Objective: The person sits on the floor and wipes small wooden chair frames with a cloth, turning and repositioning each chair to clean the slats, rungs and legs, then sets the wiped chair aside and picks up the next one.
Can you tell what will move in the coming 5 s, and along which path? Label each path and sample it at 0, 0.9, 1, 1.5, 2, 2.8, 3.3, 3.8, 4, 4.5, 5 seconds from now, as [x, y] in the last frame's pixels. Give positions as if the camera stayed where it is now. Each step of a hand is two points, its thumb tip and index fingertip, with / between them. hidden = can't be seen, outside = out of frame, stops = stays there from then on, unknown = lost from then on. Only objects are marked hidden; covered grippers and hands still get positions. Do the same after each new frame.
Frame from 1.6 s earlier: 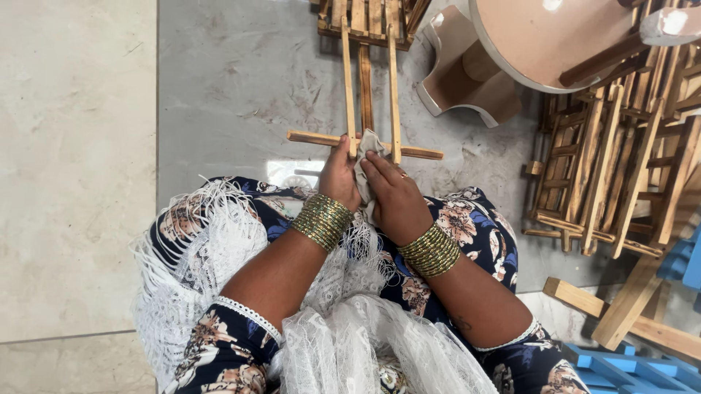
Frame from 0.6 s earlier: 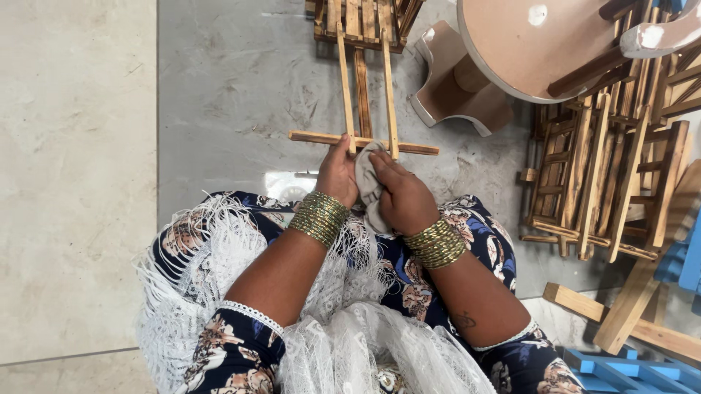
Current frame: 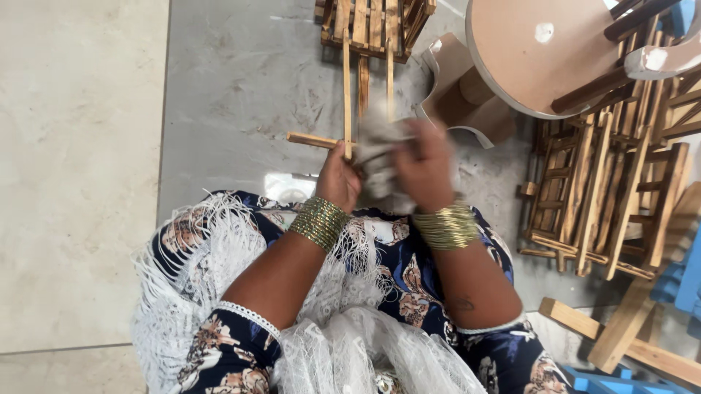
small wooden slatted cart with long shafts: [367, 36] [362, 38] [361, 39] [359, 45] [367, 52] [366, 52] [368, 31] [365, 48] [362, 44] [362, 47] [361, 51]
grey-white wiping cloth: [379, 151] [391, 160] [417, 170] [348, 148] [364, 88] [342, 136] [327, 65] [341, 148] [378, 143] [368, 91] [371, 94]
left hand: [338, 141]/[352, 139] [326, 149]/[337, 148] [320, 148]/[330, 146] [324, 161]/[335, 161] [353, 186]/[360, 186] [343, 179]/[360, 179] [347, 179]/[361, 183] [348, 178]/[364, 178] [350, 172]/[366, 173] [358, 178]/[360, 178] [359, 181]/[362, 179]
right hand: [405, 150]/[404, 132] [404, 176]/[405, 159] [423, 182]/[429, 162] [363, 165]/[363, 145] [371, 86]/[374, 66] [338, 160]/[328, 149] [330, 57]/[325, 39] [344, 154]/[336, 142] [392, 158]/[388, 142] [374, 101]/[368, 82] [372, 112]/[373, 100]

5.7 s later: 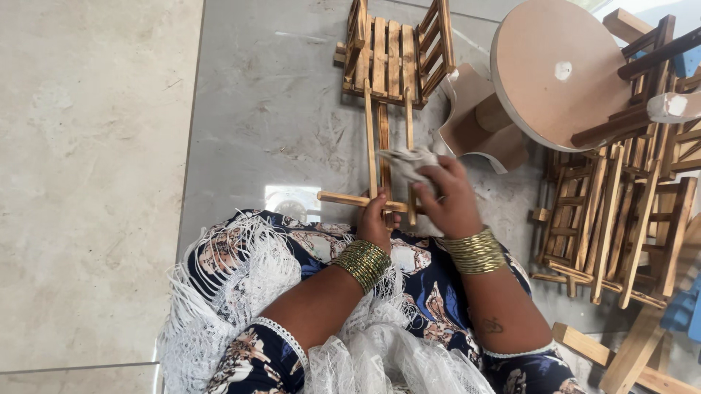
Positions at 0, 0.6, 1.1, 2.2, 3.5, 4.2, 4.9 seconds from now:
small wooden slatted cart with long shafts: [387, 79] [387, 73] [386, 76] [383, 64] [342, 96] [334, 100] [334, 109]
grey-white wiping cloth: [411, 164] [426, 147] [416, 190] [410, 184] [445, 128] [438, 118] [423, 121]
left hand: [380, 196]/[386, 191] [376, 191]/[374, 180] [359, 179]/[356, 173] [324, 170]/[321, 154] [274, 122]/[281, 120] [233, 100]/[253, 108] [235, 108]/[258, 115]
right hand: [416, 188]/[419, 173] [425, 163]/[429, 139] [431, 207]/[427, 187] [399, 216]/[401, 177] [442, 151]/[457, 127] [432, 152]/[449, 120] [429, 145]/[432, 111]

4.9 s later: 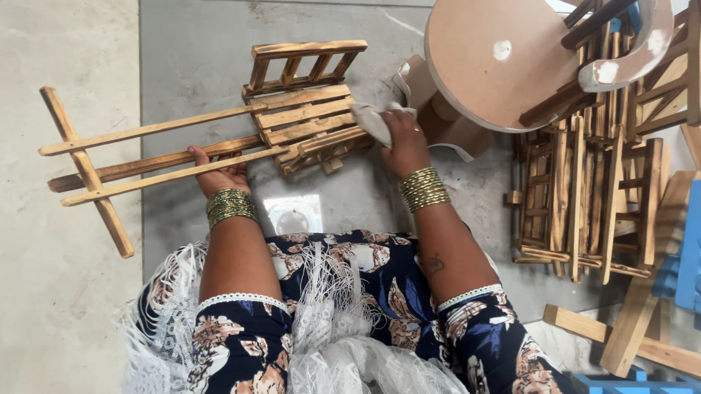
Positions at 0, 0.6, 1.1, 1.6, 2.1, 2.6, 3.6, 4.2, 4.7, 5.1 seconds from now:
small wooden slatted cart with long shafts: [287, 123] [309, 133] [310, 126] [323, 124] [319, 118] [315, 119] [312, 116] [322, 117] stops
grey-white wiping cloth: [375, 121] [369, 168] [352, 174] [311, 177] [340, 141] [316, 169] [317, 140] [317, 153] [317, 164] [303, 151]
left hand: [180, 138]/[211, 141] [198, 140]/[235, 115] [255, 108]/[241, 116] [262, 120]/[254, 115] [329, 194]/[273, 182] [323, 182]/[299, 154] [325, 188]/[303, 156] [309, 162]/[286, 151] [296, 161]/[295, 155] [308, 170]/[289, 152]
right hand: [386, 144]/[381, 110] [371, 189]/[373, 164] [359, 192]/[352, 163] [312, 198]/[315, 166] [339, 181]/[346, 141] [321, 181]/[308, 171] [302, 168]/[292, 152] [289, 138]/[272, 117] [333, 172]/[317, 154] [305, 169]/[308, 158]

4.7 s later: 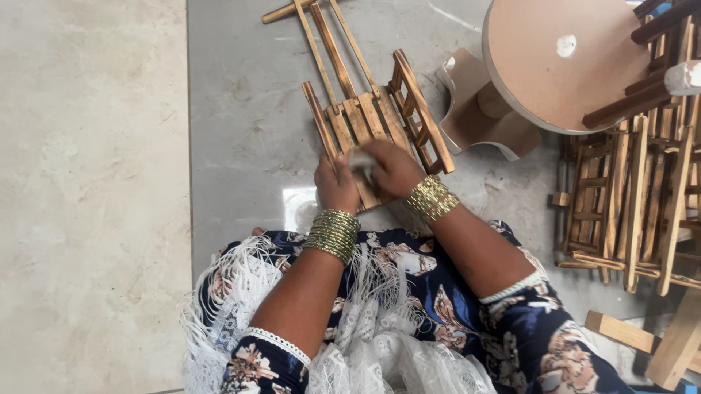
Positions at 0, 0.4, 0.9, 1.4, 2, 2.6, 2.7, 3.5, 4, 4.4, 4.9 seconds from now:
grey-white wiping cloth: [359, 161] [344, 147] [354, 152] [364, 157] [371, 155] [363, 144] [360, 139] [396, 173] [367, 135] [368, 149] [384, 188]
left hand: [339, 158]/[336, 151] [350, 166]/[330, 148] [352, 177]/[328, 145] [354, 177]/[329, 144] [371, 181]/[343, 151] [377, 182]/[344, 149] [376, 182]/[344, 151] [379, 181]/[350, 157] [379, 186]/[342, 149] [371, 180]/[348, 148] [362, 180]/[339, 151]
right hand: [375, 169]/[359, 150] [346, 165]/[349, 154] [323, 138]/[314, 116] [366, 193]/[364, 183] [379, 183]/[368, 168] [368, 160]/[365, 146] [366, 151]/[364, 144] [400, 206]/[387, 192] [376, 150]/[368, 128] [367, 149]/[361, 132] [402, 199]/[391, 176]

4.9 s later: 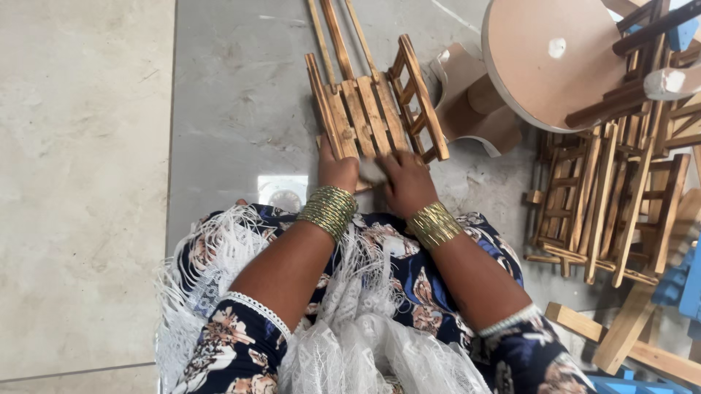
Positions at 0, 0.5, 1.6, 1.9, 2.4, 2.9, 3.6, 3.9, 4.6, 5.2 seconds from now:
small wooden slatted cart with long shafts: [359, 104] [361, 105] [363, 107] [361, 100] [373, 87] [353, 55] [373, 82] [390, 74] [365, 64] [356, 68]
grey-white wiping cloth: [372, 171] [369, 188] [428, 166] [415, 142] [460, 115] [437, 108] [437, 139] [429, 154] [368, 172] [361, 142]
left hand: [350, 162]/[329, 131] [352, 162]/[330, 123] [347, 157]/[331, 132] [332, 155]/[323, 126] [331, 153]/[320, 130] [312, 148]/[332, 126] [326, 156]/[316, 127] [331, 150]/[318, 128] [356, 148]/[358, 140] [332, 142]/[338, 137]
right hand: [390, 184]/[381, 160] [386, 209]/[380, 197] [418, 165]/[441, 131] [409, 152]/[418, 128] [453, 132]/[471, 117] [432, 125]/[458, 99] [424, 138]/[436, 104] [404, 155]/[431, 130] [361, 190]/[361, 149] [360, 159]/[364, 131]

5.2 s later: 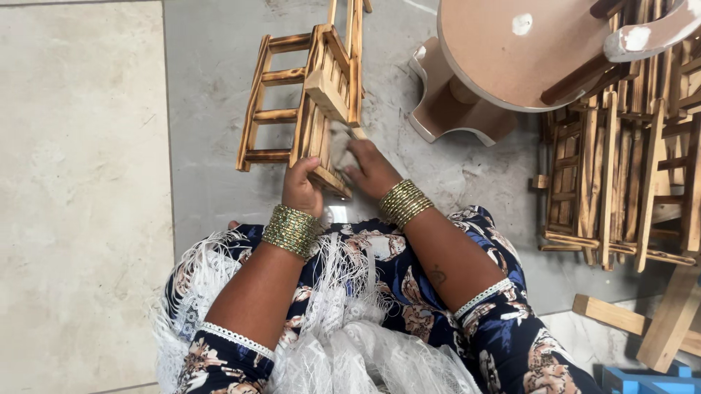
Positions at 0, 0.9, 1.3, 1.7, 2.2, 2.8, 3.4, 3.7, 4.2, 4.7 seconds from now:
small wooden slatted cart with long shafts: [324, 82] [323, 86] [328, 89] [328, 83] [329, 82] [326, 88] [343, 94] [348, 96] [343, 96] [342, 97]
grey-white wiping cloth: [343, 151] [351, 172] [350, 164] [338, 138] [343, 162] [361, 153] [403, 102] [383, 117] [380, 114] [388, 124]
left hand: [312, 156]/[319, 150] [308, 159]/[313, 156] [316, 158]/[320, 155] [315, 160]/[320, 158] [311, 159]/[315, 148] [302, 157]/[303, 156] [300, 162]/[295, 147] [300, 167]/[297, 145] [280, 137]/[286, 141] [283, 132]/[284, 138]
right hand: [343, 168]/[344, 140] [358, 178]/[345, 162] [355, 182]/[345, 160] [349, 159]/[350, 139] [353, 170]/[338, 151] [375, 166]/[364, 146] [403, 129]/[402, 100] [362, 144]/[355, 116] [366, 147]/[363, 117] [384, 134]/[394, 107]

